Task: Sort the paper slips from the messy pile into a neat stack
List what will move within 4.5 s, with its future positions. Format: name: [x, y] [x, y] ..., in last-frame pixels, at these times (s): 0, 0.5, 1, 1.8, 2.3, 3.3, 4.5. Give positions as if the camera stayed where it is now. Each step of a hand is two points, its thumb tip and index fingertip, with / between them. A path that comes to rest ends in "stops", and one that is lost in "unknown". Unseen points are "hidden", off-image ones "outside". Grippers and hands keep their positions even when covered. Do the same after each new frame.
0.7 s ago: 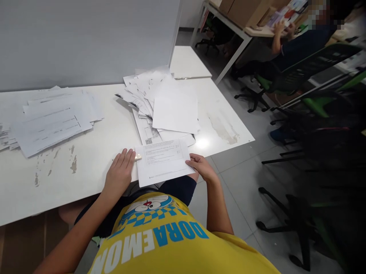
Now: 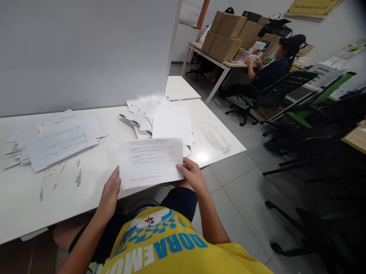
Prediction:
printed form slips: [151, 162] [59, 137] [57, 133] [62, 128] stops
blank white slips: [172, 123] [172, 123] [179, 126] [172, 116] [156, 134] [185, 155] [166, 171]
left hand: [122, 177]/[123, 165] [59, 150]/[29, 144] [59, 154]/[53, 142] [74, 145]/[71, 139] [134, 146]/[134, 140] [158, 164]/[158, 159] [131, 182]/[142, 166]
right hand: [178, 165]/[176, 161] [161, 143]/[165, 132] [174, 136]/[171, 129] [166, 120]/[162, 112] [169, 141]/[172, 131] [191, 158]/[190, 151] [188, 174]/[185, 165]

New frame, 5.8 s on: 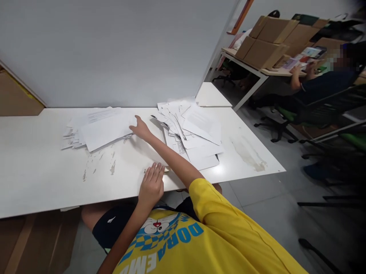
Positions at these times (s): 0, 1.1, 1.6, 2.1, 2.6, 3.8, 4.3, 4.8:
blank white slips: [108, 129] [126, 120] stops
slips with dense text: [200, 122] [202, 119] [201, 130] [194, 131] [182, 124] [151, 174] [144, 182] [143, 177]
left hand: [158, 180]/[165, 166] [109, 142]/[108, 125] [155, 131]/[156, 128] [175, 127]/[174, 121] [163, 120]/[160, 119] [131, 182]/[125, 176] [129, 185]/[118, 174] unknown
right hand: [130, 126]/[133, 117] [207, 132]/[208, 129] [211, 148]/[204, 143] [205, 153]/[200, 147] [201, 151]/[201, 142] [190, 188]/[168, 165] [171, 185]/[160, 174] [172, 176]/[165, 175]

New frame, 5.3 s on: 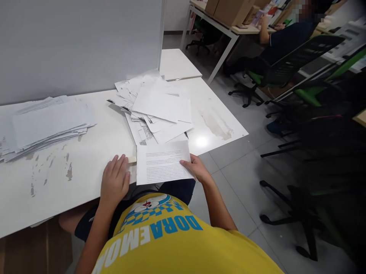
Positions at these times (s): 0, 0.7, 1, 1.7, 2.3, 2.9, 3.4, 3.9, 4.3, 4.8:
slips with dense text: [164, 162] [166, 162] [164, 162] [162, 165] [163, 163] [107, 158] [49, 125] stops
slips with boxed grids: [156, 103] [156, 103] [156, 103] [156, 103] [156, 103] [156, 103] [156, 103] [163, 104] [196, 87] [174, 110]
left hand: [127, 173]/[129, 159] [128, 173]/[131, 157] [129, 172]/[131, 157] [128, 172]/[132, 156] [130, 173]/[130, 157] [86, 168]/[74, 159] [43, 130]/[18, 124] [27, 136]/outside [30, 135]/[5, 124] [28, 137]/[11, 126]
right hand: [180, 160]/[178, 157] [180, 158]/[179, 156] [179, 158]/[178, 156] [176, 161]/[175, 158] [179, 158]/[178, 157] [156, 164]/[155, 152] [164, 154]/[164, 142] [160, 117]/[163, 118] [194, 107]/[194, 113] [169, 121]/[170, 124]

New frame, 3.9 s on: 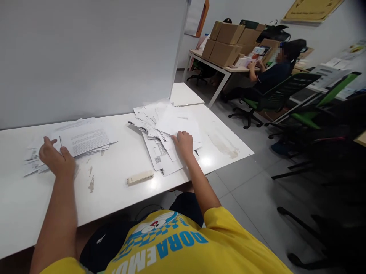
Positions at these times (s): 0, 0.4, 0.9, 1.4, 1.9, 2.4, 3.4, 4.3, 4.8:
slips with boxed grids: [176, 124] [206, 111] [187, 129] [183, 127] [183, 125] [166, 153] [158, 154] [174, 154] [175, 157]
left hand: [66, 147]/[43, 138] [67, 147]/[52, 137] [64, 149]/[54, 139] [73, 147]/[77, 141] [129, 149]/[133, 146] [147, 141]/[155, 141] [137, 139]/[142, 143] [153, 159]/[153, 152] [154, 169]/[144, 155]
right hand: [173, 135]/[176, 136] [205, 127]/[204, 132] [183, 139]/[183, 141] [187, 135]/[186, 138] [188, 136]/[185, 138] [172, 172]/[165, 171] [172, 169]/[162, 166] [188, 157]/[188, 147] [188, 162]/[186, 156]

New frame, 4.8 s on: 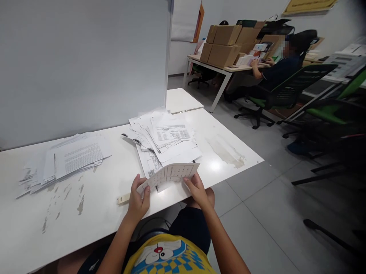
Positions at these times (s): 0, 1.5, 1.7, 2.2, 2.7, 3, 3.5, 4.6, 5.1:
slips with boxed grids: [169, 174] [169, 190] [169, 190] [167, 181] [75, 149] [79, 151] [78, 155] stops
slips with shaded data columns: [171, 132] [171, 132] [171, 132] [171, 132] [171, 132] [175, 132] [127, 153] [126, 163] [134, 158]
left hand: [147, 188]/[136, 173] [145, 201]/[150, 186] [145, 204]/[149, 187] [135, 205]/[121, 186] [69, 162]/[52, 155] [80, 167]/[74, 160] [103, 164]/[118, 154] [111, 169]/[102, 161] [111, 169]/[106, 166]
right hand: [185, 177]/[183, 170] [188, 190]/[185, 183] [188, 190]/[184, 183] [189, 184]/[186, 178] [158, 146]/[161, 136] [167, 142]/[167, 139] [143, 162]/[133, 160] [150, 156]/[151, 154] [158, 155]/[155, 151]

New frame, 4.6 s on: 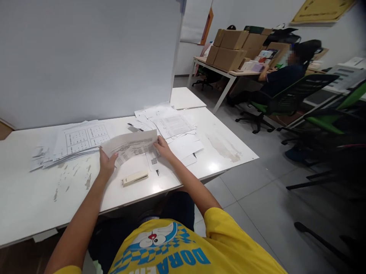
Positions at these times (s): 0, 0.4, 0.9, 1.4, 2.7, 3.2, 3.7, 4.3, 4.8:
slips with shaded data columns: [130, 146] [138, 144] [175, 168] [174, 174] [183, 157] [129, 137] [82, 142] [86, 138] [86, 138]
slips with faint table: [174, 125] [174, 125] [174, 125] [174, 125] [174, 125] [174, 125] [174, 125] [174, 125] [181, 130]
left hand: [117, 151]/[108, 143] [117, 150]/[112, 148] [138, 162]/[139, 162] [145, 171]/[144, 170] [145, 171]/[144, 153] [108, 145]/[106, 138] [68, 148]/[46, 144] [87, 144]/[83, 138] [85, 144]/[87, 140]
right hand: [153, 143]/[154, 141] [160, 143]/[157, 139] [196, 169]/[192, 164] [194, 174]/[190, 169] [199, 167]/[197, 162] [169, 155]/[169, 147] [187, 152]/[186, 149] [170, 137]/[173, 136] [164, 136]/[171, 128]

